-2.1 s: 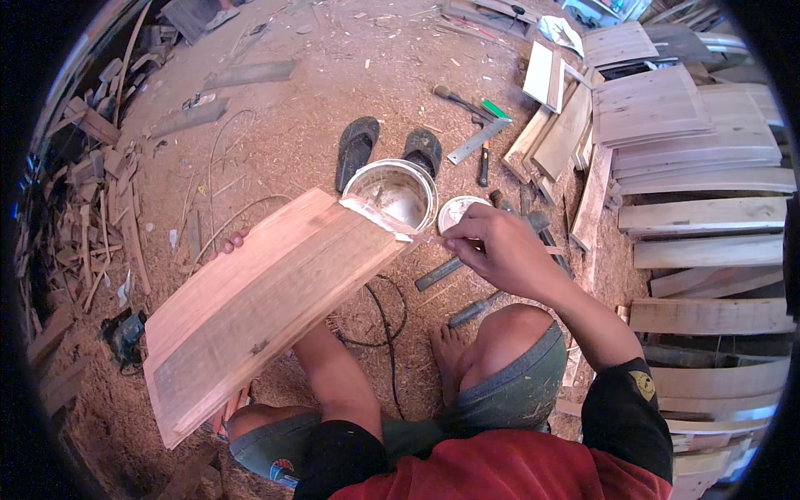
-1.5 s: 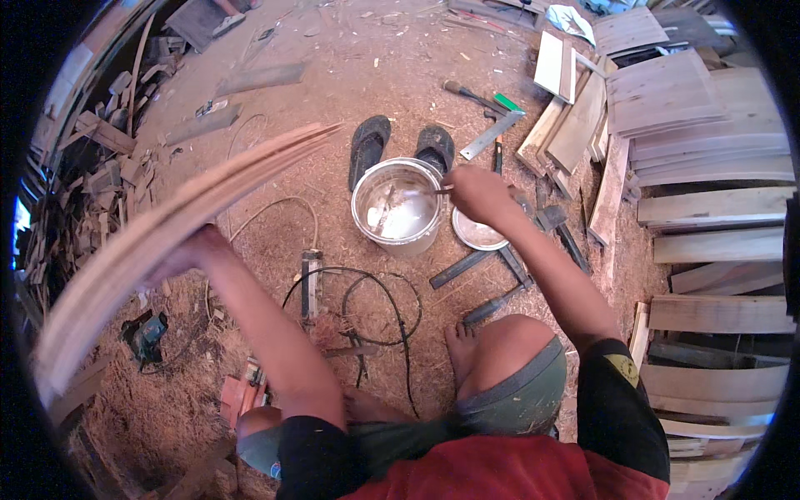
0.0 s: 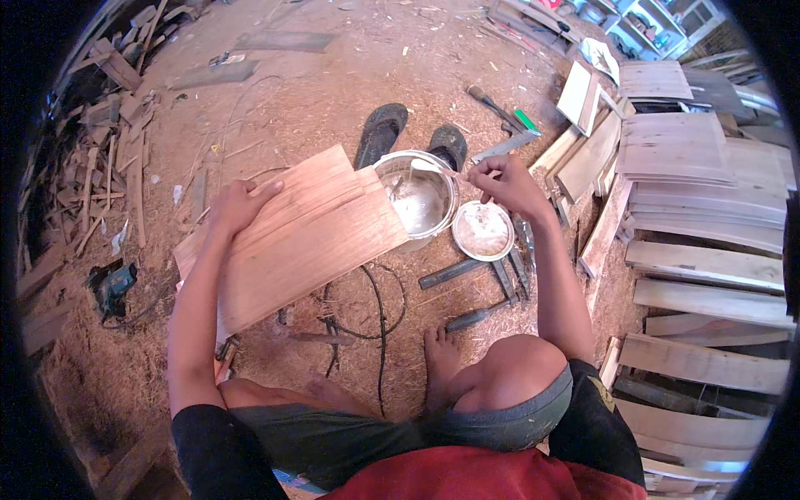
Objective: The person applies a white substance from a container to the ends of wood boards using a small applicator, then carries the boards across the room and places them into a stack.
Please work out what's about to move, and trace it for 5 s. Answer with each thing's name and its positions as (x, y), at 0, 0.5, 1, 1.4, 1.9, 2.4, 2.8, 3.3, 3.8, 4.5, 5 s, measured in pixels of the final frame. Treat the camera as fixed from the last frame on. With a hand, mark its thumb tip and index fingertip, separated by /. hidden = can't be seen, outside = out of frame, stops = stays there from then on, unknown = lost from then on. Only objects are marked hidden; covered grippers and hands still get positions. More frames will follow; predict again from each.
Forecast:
wide wooden panel with tenons: (295, 237) (299, 231) (295, 230) (298, 227) (295, 227) (295, 230) (297, 226) (294, 227) (293, 219) (311, 214) (304, 220)
thin glue applicator stick: (444, 171) (398, 178) (395, 186) (410, 221) (431, 200) (438, 192) (401, 183) (398, 219) (448, 248) (471, 174) (465, 168)
left hand: (281, 185)/(257, 195) (287, 182)/(263, 189) (286, 181)/(261, 189) (287, 176)/(262, 185) (284, 179)/(257, 182) (287, 180)/(261, 189) (289, 178)/(261, 185) (288, 177)/(262, 189) (279, 175)/(251, 184) (279, 255)/(266, 230) (288, 266)/(301, 236)
right hand: (472, 181)/(472, 183) (422, 181)/(415, 173) (417, 188)/(405, 181) (436, 226)/(423, 221) (449, 194)/(446, 192) (463, 194)/(464, 189) (418, 193)/(416, 186) (421, 232)/(415, 225) (466, 264)/(460, 254) (429, 192)/(430, 195) (422, 186)/(424, 184)

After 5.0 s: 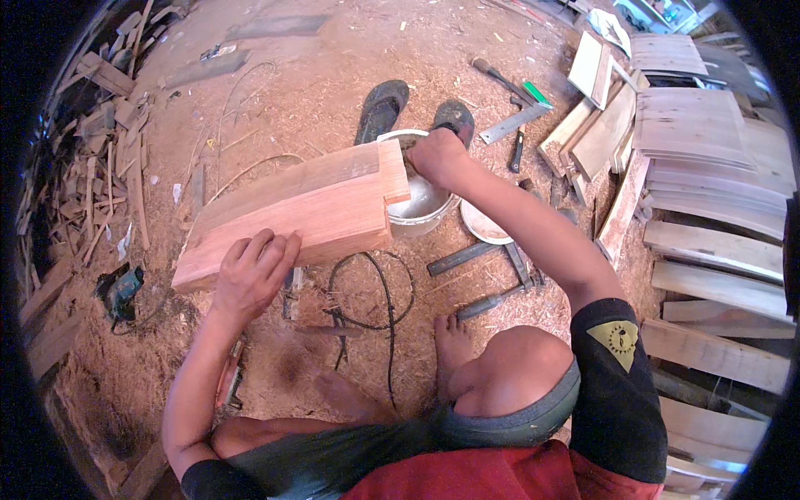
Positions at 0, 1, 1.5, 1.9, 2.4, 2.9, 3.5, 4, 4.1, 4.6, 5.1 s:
wide wooden panel with tenons: (294, 215) (297, 223) (294, 225) (298, 225) (296, 225) (294, 226) (296, 233) (294, 232) (296, 232) (293, 223) (193, 177)
thin glue applicator stick: (470, 146) (451, 129) (411, 140) (406, 139) (423, 178) (438, 174) (434, 238) (415, 167) (429, 136) (476, 118) (416, 170)
left hand: (281, 266)/(291, 233) (312, 278)/(331, 247) (315, 277)/(331, 248) (317, 279)/(333, 249) (317, 278)/(332, 250) (319, 279)/(336, 249) (327, 277)/(343, 247) (329, 275)/(343, 245) (331, 275)/(345, 245) (304, 257)/(317, 220) (162, 267)/(133, 227)
right hand: (425, 166)/(427, 164) (491, 130)/(479, 124) (437, 146)/(431, 140) (431, 146)/(424, 139) (456, 179)/(445, 173) (468, 187)/(460, 183) (412, 206)/(412, 208) (426, 172)/(420, 171) (446, 157)/(441, 151) (432, 148)/(434, 146) (436, 163)/(438, 168)

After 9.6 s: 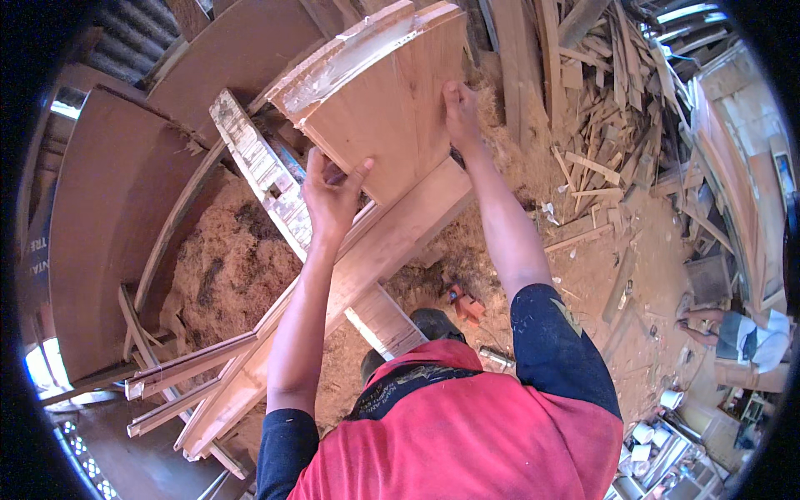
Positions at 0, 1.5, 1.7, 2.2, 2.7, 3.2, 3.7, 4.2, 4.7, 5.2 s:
wide wooden panel with tenons: (381, 106) (381, 185) (381, 185) hidden hidden hidden hidden hidden hidden hidden
bunch of wide wooden panels: hidden (301, 475) (301, 475) (301, 475) (301, 475) (301, 475) (309, 485) (299, 487) (295, 490) (296, 498)
left hand: (369, 160)/(346, 148) (363, 438)/(368, 431) (383, 452)/(390, 449) (430, 487)/(428, 490) (381, 472)/(384, 471) (342, 498)/(348, 497) outside outside stops
right hand: (443, 85)/(436, 92) (356, 284)/(360, 272) (326, 401)/(321, 394) (319, 434)/(316, 428) (296, 482)/(296, 478) outside/(291, 499) outside outside (282, 499)/(283, 497) (325, 496)/(326, 497)

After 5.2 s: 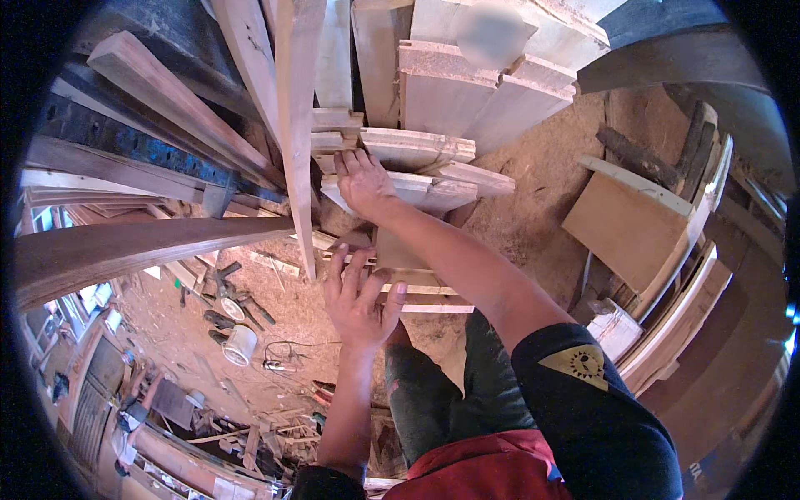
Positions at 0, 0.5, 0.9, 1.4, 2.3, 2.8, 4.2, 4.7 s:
narrow curved board with tenons: (331, 164) (347, 188) (373, 134) (581, 185) (725, 344) outside (413, 311) (420, 310)
bunch of wide wooden panels: (419, 278) (415, 282) (428, 277) (426, 313) (534, 338) outside (442, 223) (453, 243)
left hand: (402, 282)/(386, 276) (397, 285)/(383, 278) (397, 271)/(380, 266) (398, 264)/(381, 261) (410, 234)/(382, 206) (413, 388)/(447, 370) (410, 341)/(402, 316) (406, 332)/(409, 299)
right hand: (344, 178)/(342, 158) (348, 185)/(345, 174) (428, 103)/(434, 84) (768, 208)/(757, 165) (753, 387)/(758, 367) outside (461, 238)/(470, 200) (459, 280)/(461, 243)

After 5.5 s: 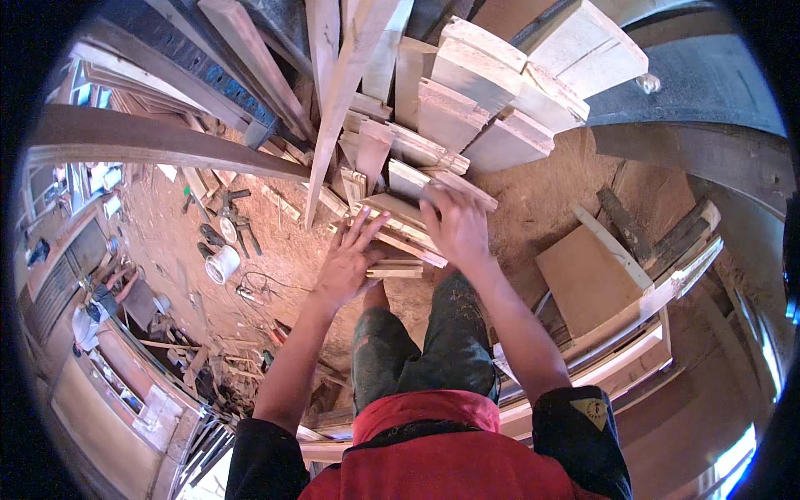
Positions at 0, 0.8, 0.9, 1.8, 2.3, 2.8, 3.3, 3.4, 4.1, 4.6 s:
narrow curved board with tenons: (394, 267) (392, 279) (387, 283) (342, 319) (199, 381) (208, 428) (228, 363) (228, 352) (239, 315) (228, 311)
bunch of wide wooden panels: (398, 231) (393, 240) (392, 239) (386, 233) (262, 351) hidden hidden hidden hidden hidden
narrow reddish wooden board: (372, 150) (380, 173) (380, 168) (384, 156) hidden hidden hidden hidden hidden hidden
right hand: (423, 209)/(429, 190) (396, 174)/(392, 162) (400, 169)/(397, 157) (420, 191)/(446, 185) (245, 357)/(240, 327) (204, 398)/(199, 384) (222, 355)/(234, 344) (217, 350)/(226, 336) (217, 265)/(218, 263) (210, 262)/(210, 260)

